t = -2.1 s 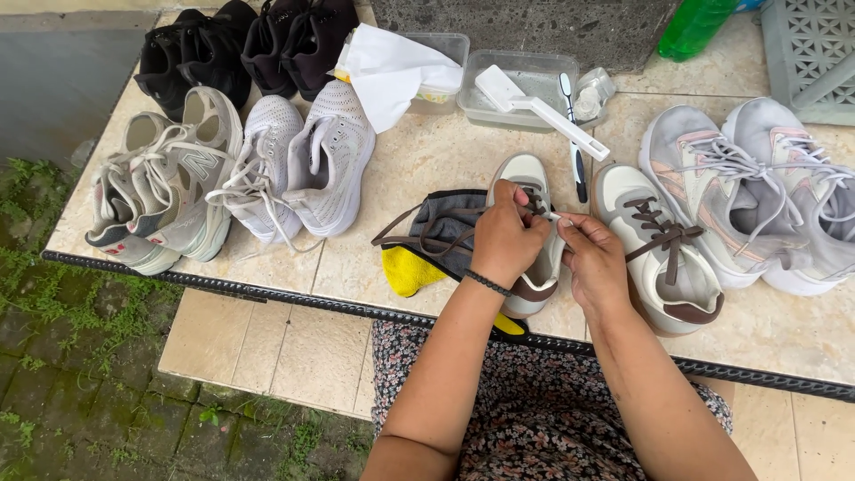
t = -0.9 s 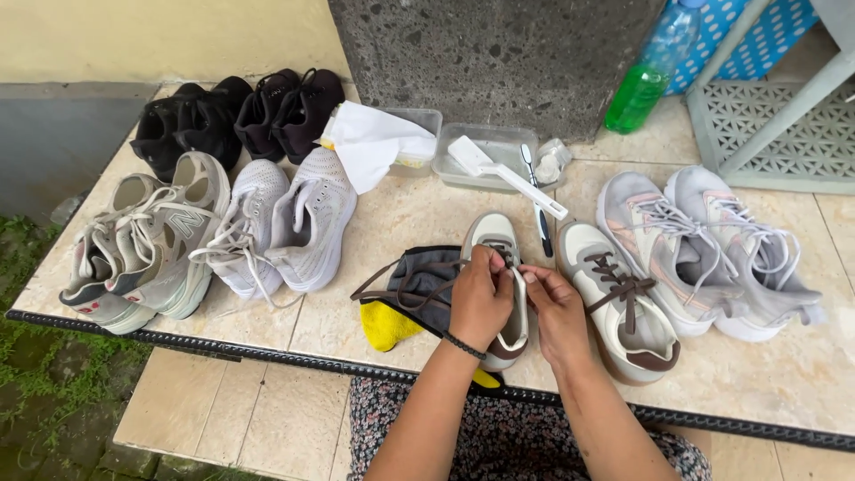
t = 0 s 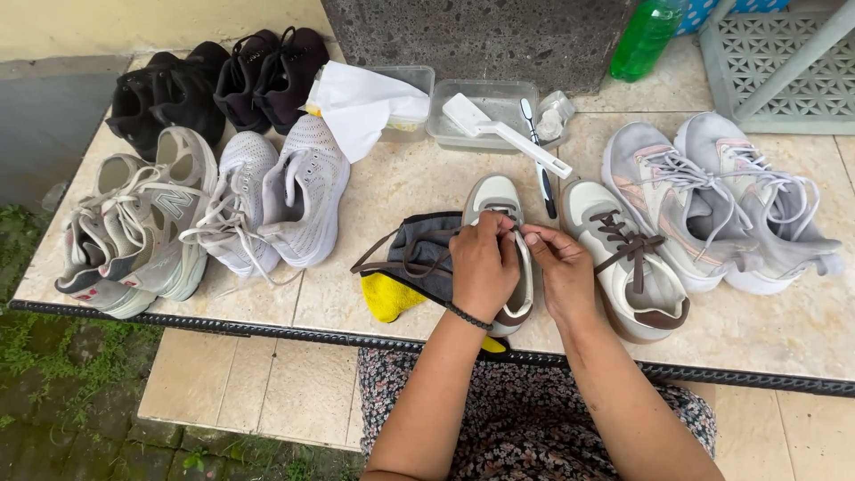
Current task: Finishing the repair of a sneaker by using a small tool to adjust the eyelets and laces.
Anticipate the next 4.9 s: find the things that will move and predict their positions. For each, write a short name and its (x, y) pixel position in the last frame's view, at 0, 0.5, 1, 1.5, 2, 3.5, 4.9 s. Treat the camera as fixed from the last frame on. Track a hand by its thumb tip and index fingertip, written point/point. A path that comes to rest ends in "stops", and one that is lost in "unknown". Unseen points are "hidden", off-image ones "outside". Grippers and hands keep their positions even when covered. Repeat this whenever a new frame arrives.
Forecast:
brown shoelace: (513, 227) (516, 234) (534, 234) (520, 235) (523, 233) (511, 231) (531, 220)
left hand: (508, 239)/(506, 229) (517, 249)/(516, 240) (515, 249)/(516, 241) (519, 243)/(516, 243) (530, 236)/(521, 235) (497, 258)/(470, 217) (489, 255)/(464, 197)
right hand: (526, 233)/(523, 226) (524, 239)/(522, 235) (561, 223)/(560, 226) (524, 254)/(523, 232) (527, 234)/(523, 239) (524, 237)/(521, 235) (591, 191)/(568, 186)

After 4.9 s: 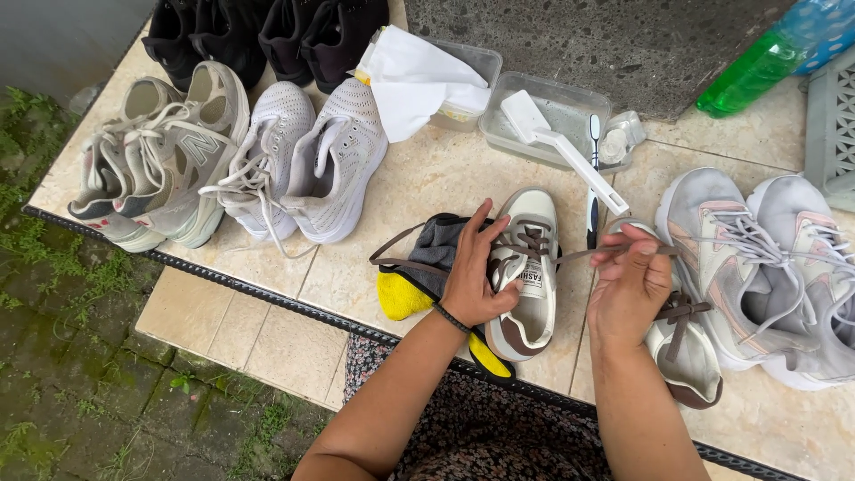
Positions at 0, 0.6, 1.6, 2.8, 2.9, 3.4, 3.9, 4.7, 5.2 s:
white and grey sneaker with brown heel: (525, 273) (523, 273) (526, 273) (530, 269) (530, 269) (530, 269) (535, 268) (549, 270) (547, 269)
brown shoelace: (574, 254) (556, 255) (555, 256) (554, 247) (555, 247) (558, 248) (568, 248) (579, 247) (572, 248)
left hand: (520, 282)/(509, 215) (522, 279)/(508, 216) (520, 277)/(500, 212) (524, 270)/(502, 209) (523, 274)/(504, 212) (524, 272)/(509, 215) (518, 264)/(518, 220) (536, 240)/(545, 246) (537, 266)/(533, 238)
right hand: (651, 242)/(625, 228) (541, 263)/(544, 252) (552, 262)/(545, 249) (549, 255)/(547, 245) (551, 254)/(547, 247) (560, 267)/(556, 255) (561, 255)/(557, 254) stops

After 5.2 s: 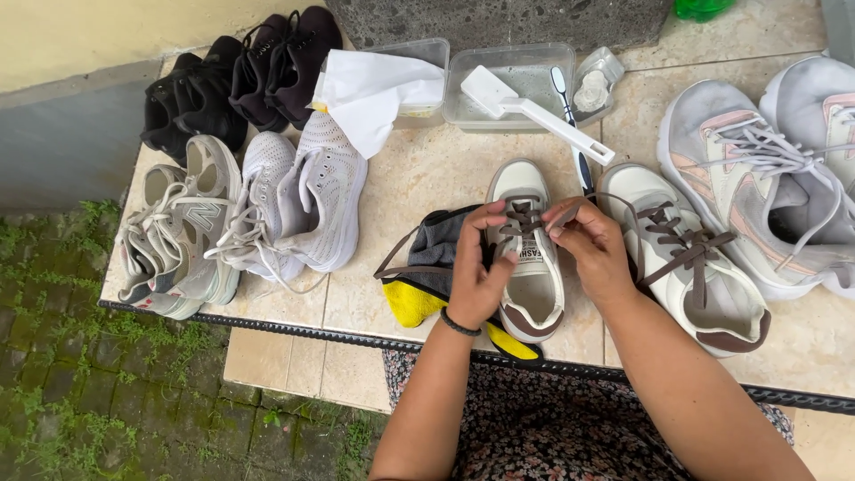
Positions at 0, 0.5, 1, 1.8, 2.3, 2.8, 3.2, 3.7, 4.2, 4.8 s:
left hand: (515, 249)/(504, 221) (502, 217)/(506, 227) (532, 238)/(521, 213) (516, 248)/(499, 220) stops

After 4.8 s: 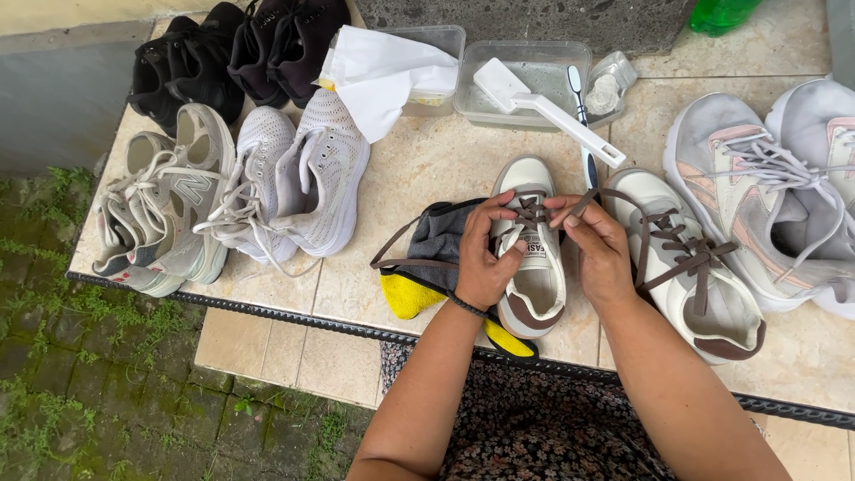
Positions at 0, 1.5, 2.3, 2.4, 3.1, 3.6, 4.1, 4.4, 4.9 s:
brown shoelace: (574, 210) (571, 206) (543, 200) (536, 201) (535, 201) (552, 200) (539, 184) (536, 180) (546, 184)
left hand: (525, 242)/(514, 219) (539, 235)/(546, 208) (537, 234)/(536, 228) (536, 229)/(536, 225) (540, 227)/(533, 220) (542, 229)/(537, 226) (537, 234)/(532, 232) (537, 231)/(533, 227) (539, 234)/(544, 223)
right hand: (568, 220)/(554, 225) (561, 217)/(554, 229) (530, 209)/(519, 203) (525, 216)/(518, 203) (525, 211)/(519, 210) (557, 195)/(548, 202) (556, 182)/(547, 187) (541, 190)/(536, 194) (546, 186)/(541, 190)

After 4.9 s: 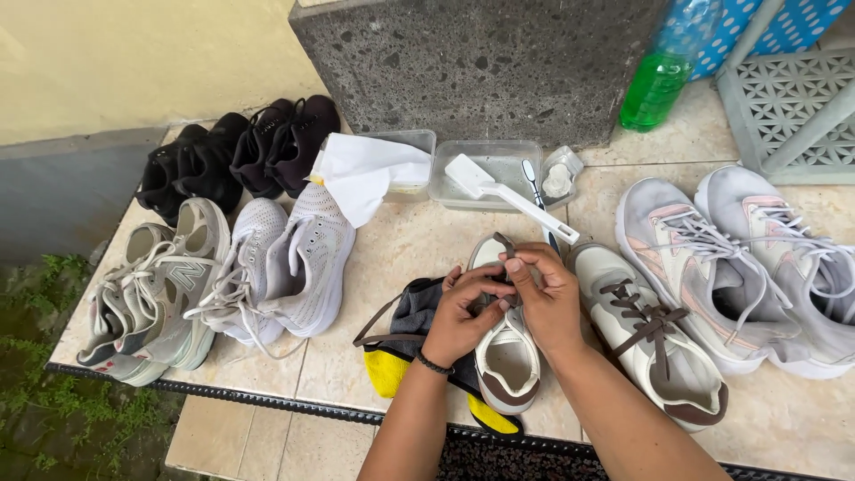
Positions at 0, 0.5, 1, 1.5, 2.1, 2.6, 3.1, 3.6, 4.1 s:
brown shoelace: (508, 257) (519, 254) (525, 261) (533, 269) (496, 268) (496, 274) (486, 267) (501, 275) (492, 272)
left hand: (506, 302)/(510, 291) (521, 280)/(524, 272) (517, 286)/(514, 276) (518, 280)/(523, 282) (500, 267)/(502, 261) (491, 266)/(492, 272) (494, 280)/(499, 278) (481, 260)/(478, 268) (486, 262)/(486, 260)
right hand: (508, 258)/(505, 262) (531, 254)/(522, 255) (544, 249)/(534, 252) (568, 244)/(560, 247) (499, 269)/(499, 272) (502, 280)/(506, 285) (502, 298)/(511, 303) (532, 265)/(530, 242) (496, 269)/(500, 277)

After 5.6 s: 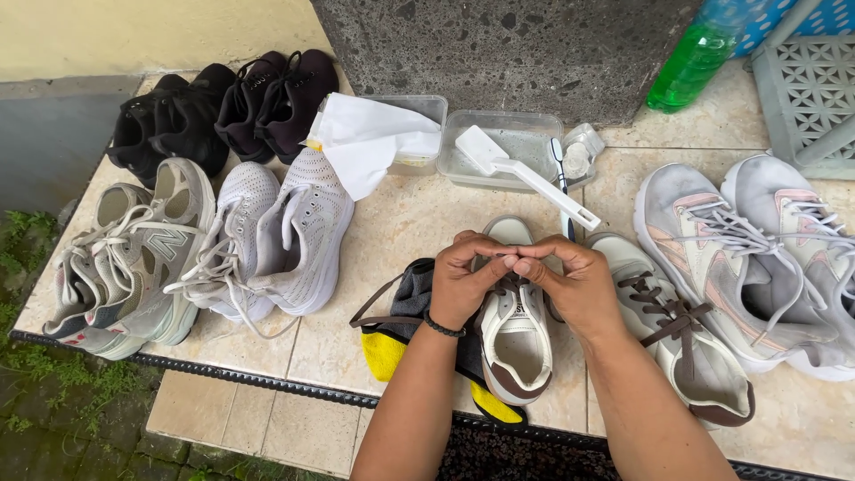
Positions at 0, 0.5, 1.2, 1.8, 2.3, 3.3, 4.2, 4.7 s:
white and grey sneaker with brown heel: (514, 310) (516, 302) (522, 284) stops
brown shoelace: (514, 271) (557, 276) (522, 250) (525, 251) (519, 257) (515, 254) stops
left hand: (516, 259)/(512, 252) (523, 313)/(504, 261) (500, 270)/(494, 267) (498, 284)/(485, 267) (500, 283)/(490, 269) (499, 272)/(499, 268) (495, 259)/(495, 260) (499, 257)/(498, 259)
right hand: (511, 265)/(515, 250) (591, 222)/(587, 228) (521, 274)/(526, 273) (533, 263)/(536, 265) (518, 276)/(518, 274) (511, 276)/(511, 271) (498, 280)/(506, 260) (500, 278)/(509, 261)

